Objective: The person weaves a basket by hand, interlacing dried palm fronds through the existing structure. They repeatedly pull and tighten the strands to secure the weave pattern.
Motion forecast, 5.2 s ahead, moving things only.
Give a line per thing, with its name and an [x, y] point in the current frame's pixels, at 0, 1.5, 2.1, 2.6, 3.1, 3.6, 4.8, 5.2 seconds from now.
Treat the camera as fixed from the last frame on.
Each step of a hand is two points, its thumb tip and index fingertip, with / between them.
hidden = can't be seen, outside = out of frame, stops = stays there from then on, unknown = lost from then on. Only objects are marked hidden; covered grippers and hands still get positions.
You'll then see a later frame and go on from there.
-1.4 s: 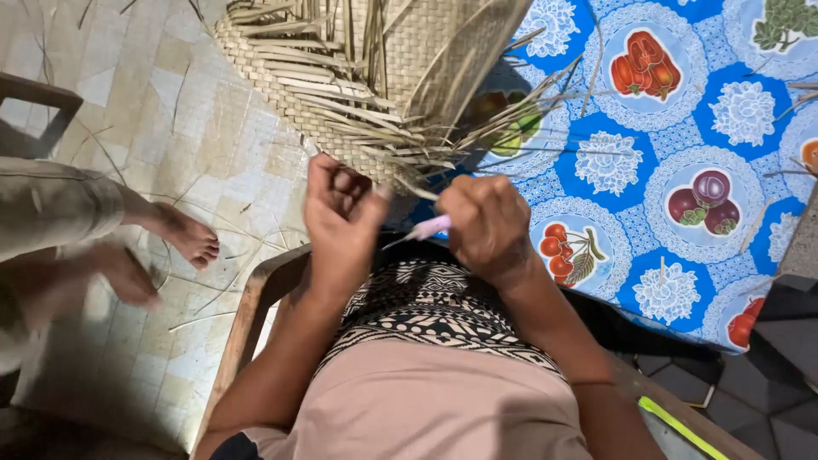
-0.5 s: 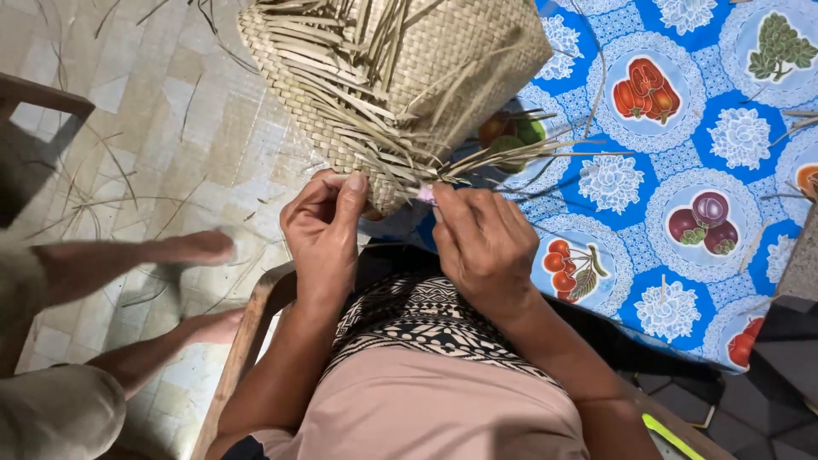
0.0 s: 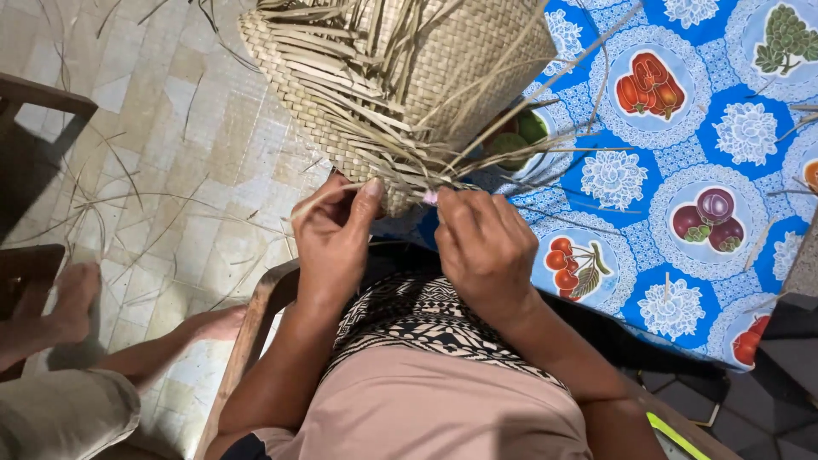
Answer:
pink-handled weaving tool: [431, 198] [443, 197] [443, 201] [442, 201] hidden hidden [453, 202] [443, 217]
left hand: [376, 180]/[381, 200] [414, 211]/[412, 202] [417, 209]/[410, 203] [420, 196]/[397, 195] [396, 178]/[402, 196] [412, 179]/[405, 199] [401, 192]/[391, 191] [405, 219]/[394, 211]
right hand: [444, 207]/[437, 195] [454, 202]/[444, 193] [452, 206]/[444, 195] [449, 204]/[436, 190] [467, 200]/[451, 177] [470, 197]/[455, 175] [462, 211]/[449, 193] [417, 207]/[421, 194]

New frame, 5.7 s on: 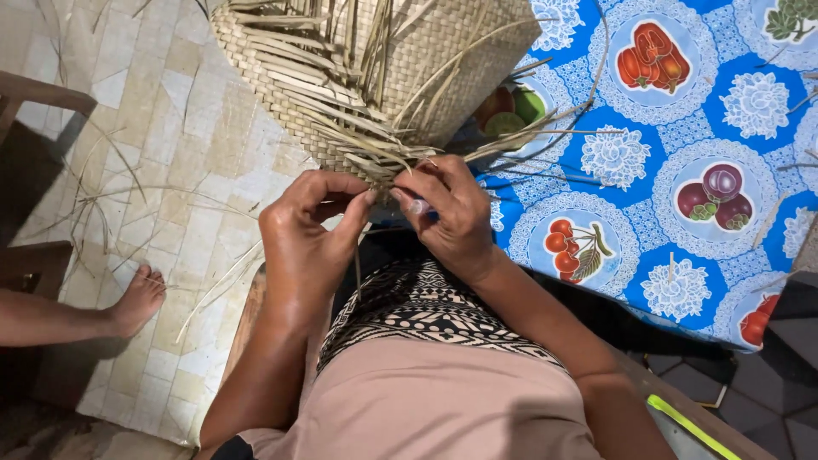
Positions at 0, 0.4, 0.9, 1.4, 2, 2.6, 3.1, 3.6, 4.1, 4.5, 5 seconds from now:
woven palm basket: [371, 74] [368, 77] [369, 78] [374, 79] [368, 75] [371, 74] [497, 61] [594, 129] [590, 122] [600, 123] [600, 123]
pink-handled weaving tool: [418, 206] [412, 197] [409, 198] [429, 188] [446, 183] [476, 186] [777, 234] [553, 221] [552, 192] [557, 196] [562, 229]
left hand: [374, 194]/[363, 189] [377, 188]/[363, 187] [367, 183]/[341, 183] [387, 175]/[347, 177] [358, 163]/[325, 156] [393, 177]/[376, 179] [477, 15]/[445, 23] [501, 164]/[488, 153] [490, 153]/[504, 146] [512, 161]/[514, 161] [514, 173]/[515, 179]
right hand: [396, 186]/[395, 179] [399, 180]/[397, 180] [402, 186]/[401, 189] [427, 181]/[428, 178] [441, 180]/[441, 169] [476, 193]/[472, 167] [773, 237]/[759, 209] [561, 229]/[554, 209] [554, 195]/[558, 186] [563, 200]/[563, 190] [549, 218]/[556, 203]

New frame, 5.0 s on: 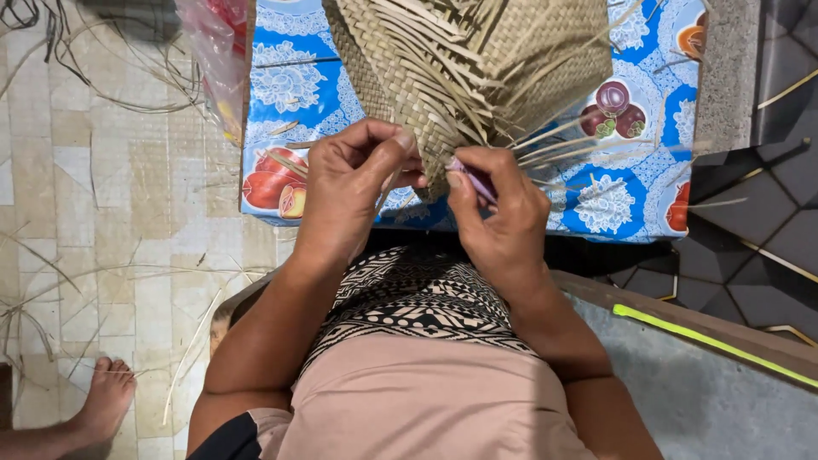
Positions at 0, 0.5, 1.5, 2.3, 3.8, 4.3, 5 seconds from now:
woven palm basket: [469, 69] [470, 66] [478, 49] [472, 49] [446, 55] stops
pink-handled weaving tool: [470, 178] [456, 161] [459, 150] [450, 152] [484, 178] [492, 179] [500, 168]
left hand: [411, 140]/[416, 145] [429, 151]/[430, 155] [424, 159]/[425, 146] [422, 147]/[406, 137] [429, 146]/[420, 158] [429, 147]/[415, 161] [434, 147]/[430, 152]
right hand: [456, 171]/[457, 155] [451, 165]/[450, 151] [460, 154]/[450, 141] [452, 156]/[442, 144] [469, 171]/[456, 155] [481, 171]/[463, 159] [484, 168]/[470, 157]

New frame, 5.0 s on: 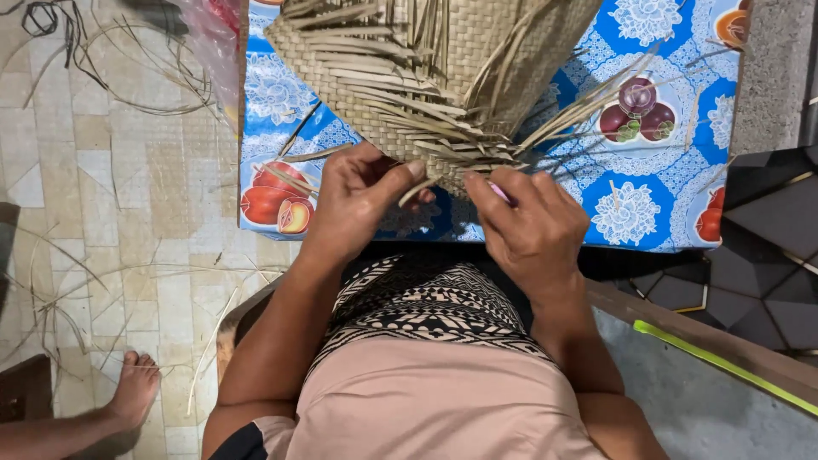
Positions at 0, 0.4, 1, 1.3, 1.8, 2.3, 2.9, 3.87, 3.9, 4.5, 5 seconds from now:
woven palm basket: [432, 72] [429, 74] [420, 81] [435, 78] [444, 63] [424, 69] [426, 64] [447, 69] [449, 68] [444, 53] [443, 39]
pink-handled weaving tool: [497, 192] [471, 181] [430, 166] [426, 150] [442, 140] [457, 153] [485, 110] [436, 150] [433, 150] [450, 150] [469, 140]
left hand: [426, 170]/[422, 174] [397, 160]/[394, 164] [374, 158]/[371, 149] [368, 145]/[383, 147] [395, 121]/[405, 130] [372, 113]/[380, 111] [359, 114]/[356, 130] [382, 128]/[392, 137] [384, 129]/[393, 137] [370, 158]/[386, 143] [378, 162]/[411, 151]
right hand: [480, 191]/[465, 179] [549, 174]/[539, 164] [424, 160]/[417, 149] [420, 144]/[419, 139] [424, 134]/[431, 125] [433, 156]/[434, 146] [477, 107]/[461, 77] [432, 154]/[432, 139] [432, 155]/[430, 138] [451, 154]/[449, 143] [461, 146]/[457, 132]

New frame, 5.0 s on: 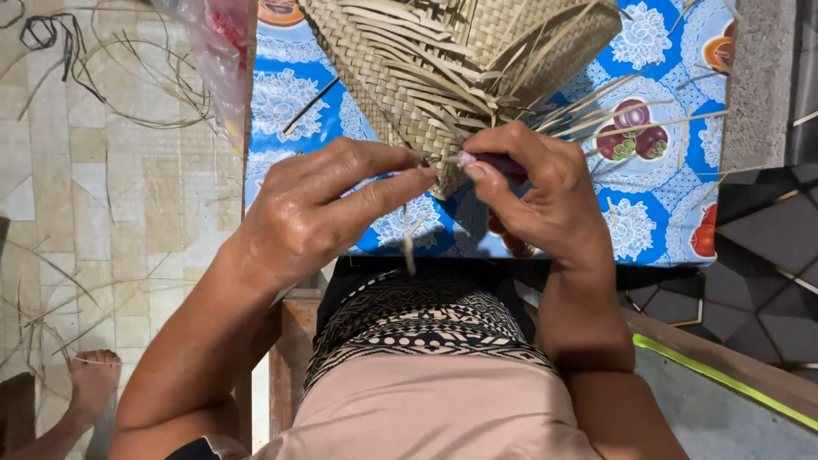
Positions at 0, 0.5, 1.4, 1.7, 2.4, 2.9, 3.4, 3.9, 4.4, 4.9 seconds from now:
woven palm basket: [458, 66] [455, 62] [444, 57] [443, 58] [436, 58] [421, 65] [410, 66] [409, 61] [425, 60] [421, 61]
pink-handled weaving tool: [479, 161] [466, 160] [455, 171] [451, 171] hidden hidden [480, 176] hidden hidden hidden
left hand: [396, 183]/[428, 173] [416, 174]/[415, 176] [414, 177]/[399, 181] [411, 176]/[396, 180] [378, 137]/[382, 158] [368, 139]/[369, 170] [350, 134]/[353, 156] [370, 140]/[356, 112] [381, 146]/[398, 185] [378, 148]/[389, 173]
right hand: [471, 167]/[467, 153] [454, 163]/[452, 153] [451, 172]/[446, 163] [446, 175]/[443, 165] [434, 173]/[411, 159] [438, 181]/[419, 165] [463, 174]/[451, 161] [505, 188]/[489, 181] [498, 211]/[480, 199] [447, 178]/[441, 166]

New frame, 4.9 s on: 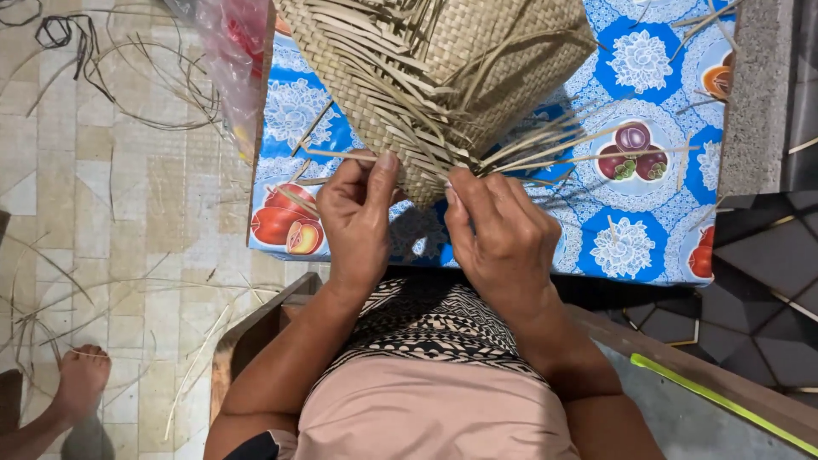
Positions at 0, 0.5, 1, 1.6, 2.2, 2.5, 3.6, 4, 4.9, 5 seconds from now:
woven palm basket: [435, 74] [444, 79] [449, 73] [449, 75] [441, 84] [441, 85] [437, 78] [436, 79] [423, 86] [424, 90]
pink-handled weaving tool: hidden [450, 189] [480, 182] [470, 187] [458, 191] [457, 192] [480, 190] [489, 189] hidden hidden
left hand: [389, 156]/[398, 181] [403, 158]/[407, 190] [398, 176]/[393, 147] [425, 194]/[428, 186] [417, 192]/[422, 187] [423, 191]/[423, 185] [439, 187]/[402, 166] [425, 183]/[418, 178] [380, 152]/[377, 150] [382, 151]/[377, 147]
right hand: [455, 188]/[450, 176] [450, 193]/[448, 180] [474, 183]/[470, 171] [473, 185]/[461, 173] [457, 194]/[451, 182] [455, 193]/[447, 181] [475, 192]/[466, 178] [471, 188]/[462, 178] [509, 199]/[498, 188] [511, 205]/[498, 193]

